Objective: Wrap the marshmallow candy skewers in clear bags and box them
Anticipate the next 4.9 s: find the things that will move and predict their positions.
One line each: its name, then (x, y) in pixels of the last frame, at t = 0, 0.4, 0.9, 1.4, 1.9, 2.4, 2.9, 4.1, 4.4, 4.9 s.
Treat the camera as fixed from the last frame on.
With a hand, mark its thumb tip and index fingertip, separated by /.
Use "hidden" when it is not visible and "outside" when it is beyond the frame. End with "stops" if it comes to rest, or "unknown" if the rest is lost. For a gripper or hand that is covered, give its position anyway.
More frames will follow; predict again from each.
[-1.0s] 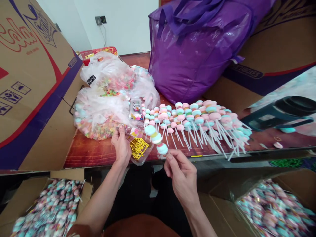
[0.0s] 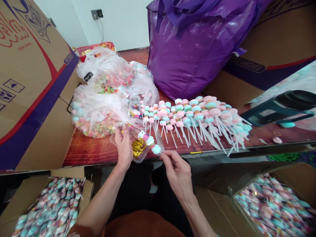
blue-ended marshmallow skewer: (150, 142) (147, 141) (146, 141) (145, 140) (145, 140) (143, 138) (143, 140) (141, 139) (140, 142) (138, 140)
clear printed candy bag: (134, 132) (137, 131) (137, 130) (136, 131) (141, 129) (139, 130) (139, 130) (134, 132) (130, 133) (134, 135)
left hand: (129, 125)/(128, 128) (140, 129)/(137, 128) (139, 127)/(138, 128) (136, 126)/(136, 128) (142, 129)/(142, 131) (146, 130)/(143, 132) (146, 130)/(144, 134) (137, 129)/(138, 130) (132, 129)/(134, 134) (138, 131)/(139, 134)
right hand: (163, 154)/(161, 158) (158, 156)/(156, 161) (154, 154)/(152, 160) (156, 154)/(151, 155) (152, 150)/(153, 158) (153, 151)/(148, 149) (152, 154)/(147, 152) (151, 149)/(151, 155) (152, 150)/(152, 156) (148, 153)/(145, 146)

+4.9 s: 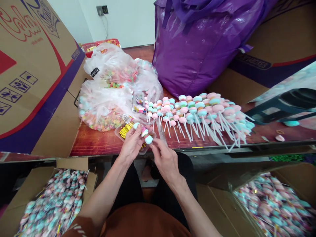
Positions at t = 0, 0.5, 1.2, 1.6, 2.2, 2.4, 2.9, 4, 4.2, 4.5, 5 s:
blue-ended marshmallow skewer: (143, 132) (142, 135) (145, 131) (144, 130) (139, 129) (138, 130) (134, 124) (104, 131) (119, 130) (125, 128) (125, 125)
clear printed candy bag: (139, 128) (139, 129) (142, 126) (140, 124) (138, 129) (138, 130) (135, 126) (105, 132) (119, 131) (125, 129) (125, 126)
left hand: (143, 124)/(144, 127) (143, 124)/(144, 127) (149, 128)/(152, 132) (141, 123)/(145, 125) (142, 123)/(145, 128) (144, 125)/(146, 129) (143, 126)/(145, 127) (113, 143)/(115, 144) (121, 141)/(120, 146) (125, 138)/(129, 138) (125, 135)/(122, 138)
right hand: (152, 145)/(149, 139) (147, 148)/(144, 134) (151, 142)/(149, 142) (150, 141)/(149, 146) (147, 140)/(145, 145) (147, 140)/(145, 146) (148, 146)/(146, 153) (138, 145)/(136, 151) (153, 134)/(149, 135) (153, 133)/(150, 134) (155, 131)/(153, 131)

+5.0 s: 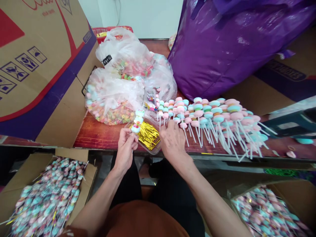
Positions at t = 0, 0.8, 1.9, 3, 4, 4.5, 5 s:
blue-ended marshmallow skewer: (138, 122) (157, 123) (168, 130) (157, 142) hidden hidden hidden
clear printed candy bag: (138, 122) (157, 124) (168, 131) (157, 142) hidden hidden hidden
gold twist tie: hidden (152, 136) (160, 143) (170, 139) hidden hidden hidden
clear printed candy bag: hidden hidden hidden hidden (151, 100) (164, 123) (157, 130)
left hand: (137, 132)/(132, 134) (151, 136)/(148, 134) (163, 141)/(159, 138) (157, 128)/(164, 139) (151, 100)/(151, 100) (165, 124)/(162, 123) (159, 126)/(154, 131)
right hand: (166, 131)/(164, 131) (152, 136)/(155, 141) (163, 141)/(161, 141) (170, 139)/(167, 143) unknown

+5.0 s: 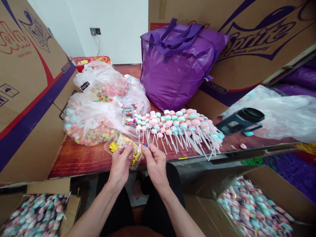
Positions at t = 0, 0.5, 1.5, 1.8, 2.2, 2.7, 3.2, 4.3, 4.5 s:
pink and blue marshmallow skewer: (154, 124) (154, 124) (145, 148) (140, 148) (137, 149) (135, 149) (129, 139) (101, 145) (102, 142)
clear printed candy bag: (132, 145) (122, 138) (124, 136) (125, 140) (125, 137) (128, 139) (130, 140) (100, 146) (101, 143)
left hand: (132, 141)/(130, 146) (121, 133)/(118, 138) (123, 131)/(121, 133) (123, 133)/(124, 134) (130, 136)/(131, 137) (131, 137)/(132, 139) (135, 139)/(135, 141) (105, 155)/(105, 159) (105, 153)/(104, 156)
right hand: (142, 146)/(147, 158) (157, 132)/(156, 141) (162, 159)/(158, 158) (156, 159)/(152, 159) (150, 160)/(148, 166) (145, 161)/(145, 168) (141, 157)/(140, 166) (124, 150)/(123, 153) (126, 149)/(125, 150)

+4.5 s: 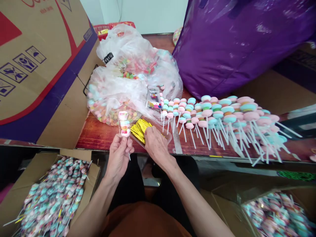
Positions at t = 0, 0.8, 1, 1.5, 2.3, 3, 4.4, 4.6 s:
pink and blue marshmallow skewer: (124, 124) (131, 118) (132, 118) (134, 118) (154, 123) (155, 121) (300, 175) hidden
clear printed candy bag: (124, 124) (131, 119) (132, 119) (134, 118) (154, 123) (155, 121) (300, 175) hidden
gold twist tie: hidden hidden hidden (149, 130) (149, 137) (155, 135) (278, 191) hidden
left hand: (129, 136)/(127, 138) (132, 131)/(130, 130) (134, 130)/(127, 131) (135, 130)/(129, 130) (148, 134)/(144, 138) (155, 137)/(150, 138) (170, 112)/(172, 112) (153, 99)/(153, 100)
right hand: (148, 134)/(146, 135) (149, 132)/(146, 136) (150, 132)/(146, 134) (154, 130)/(150, 132) (152, 138)/(150, 143) (161, 139)/(156, 142) (263, 189)/(253, 187) (292, 188)/(287, 188)

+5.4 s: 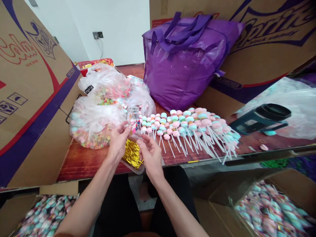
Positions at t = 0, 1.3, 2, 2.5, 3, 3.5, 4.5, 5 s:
pink marshmallow skewer: hidden (156, 125) (150, 143) (144, 150) (133, 143) (110, 148) (106, 144) (120, 137)
clear printed candy bag: (133, 132) (124, 141) (125, 138) (130, 142) (134, 145) (114, 150) (106, 144) (121, 137)
left hand: (132, 125)/(128, 121) (121, 138)/(120, 141) (116, 136)/(117, 137) (128, 138)/(127, 139) (136, 145)/(136, 144) (128, 159)/(127, 152) (108, 156)/(108, 159) (120, 148)/(116, 149)

